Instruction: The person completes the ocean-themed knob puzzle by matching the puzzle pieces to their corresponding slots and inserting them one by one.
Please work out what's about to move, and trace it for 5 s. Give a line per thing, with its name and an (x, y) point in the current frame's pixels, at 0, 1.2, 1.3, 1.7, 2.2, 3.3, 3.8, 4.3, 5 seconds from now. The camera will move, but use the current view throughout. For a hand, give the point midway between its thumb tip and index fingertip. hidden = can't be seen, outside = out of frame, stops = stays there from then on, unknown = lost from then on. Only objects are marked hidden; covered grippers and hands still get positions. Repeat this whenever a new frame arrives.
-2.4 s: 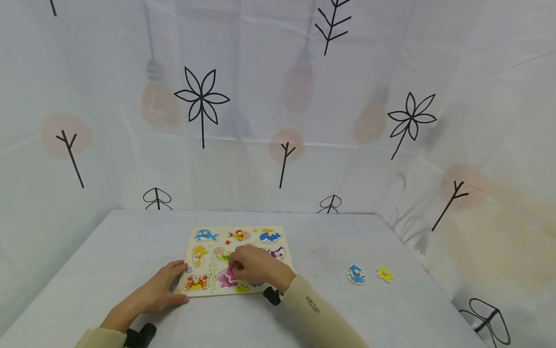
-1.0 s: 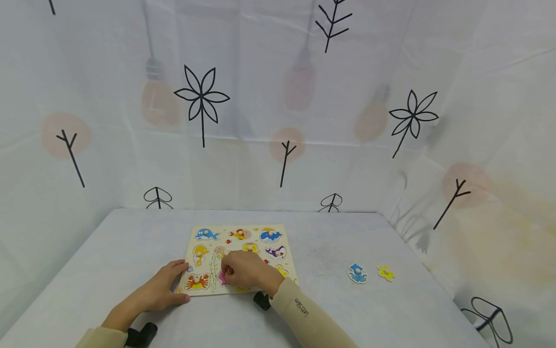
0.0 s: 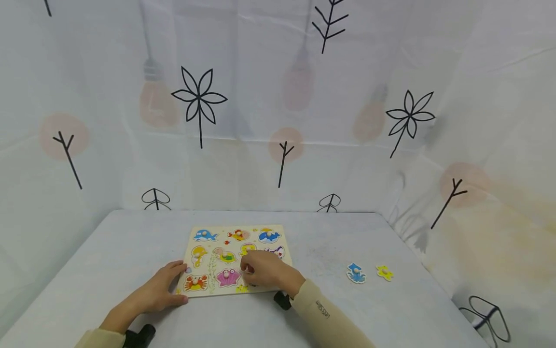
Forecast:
blue squid puzzle piece: (356, 274) (356, 274) (356, 274) (356, 274) (356, 274) (355, 274) (352, 273) (335, 268) (300, 265)
right hand: (250, 276) (315, 268) (321, 268) (340, 267) (352, 267) (364, 273) (361, 271) (344, 265) (306, 263)

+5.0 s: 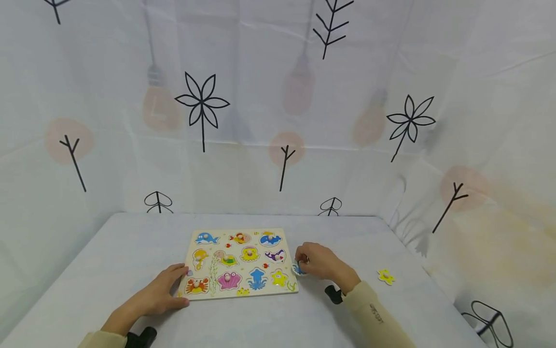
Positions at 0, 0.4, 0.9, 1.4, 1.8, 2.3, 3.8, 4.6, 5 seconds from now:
blue squid puzzle piece: (301, 268) (284, 269) (264, 274) (256, 278) stops
right hand: (306, 266) (288, 266) (271, 273) (261, 279) (260, 279) (261, 279) (283, 275) (333, 272) (357, 271)

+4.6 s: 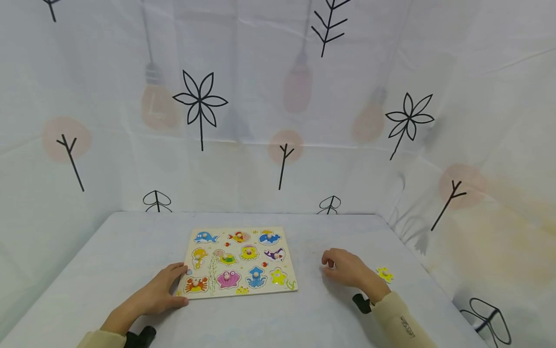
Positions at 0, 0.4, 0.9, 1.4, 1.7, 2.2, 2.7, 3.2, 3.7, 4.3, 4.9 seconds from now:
yellow starfish puzzle piece: (384, 276) (384, 276) (384, 276) (384, 276) (384, 276) (384, 275) (385, 274) (385, 273) (372, 269) (339, 260) (311, 259)
right hand: (332, 270) (356, 269) (377, 270) (385, 273) (387, 273) (390, 276) (392, 276) (391, 275) (379, 270) (347, 261) (318, 260)

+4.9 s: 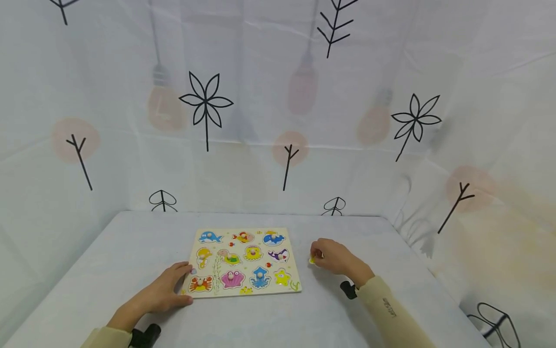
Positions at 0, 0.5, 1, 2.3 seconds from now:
yellow starfish puzzle piece: (315, 260) (298, 263) (288, 269) (282, 277)
right hand: (322, 261) (304, 263) (293, 269) (286, 279)

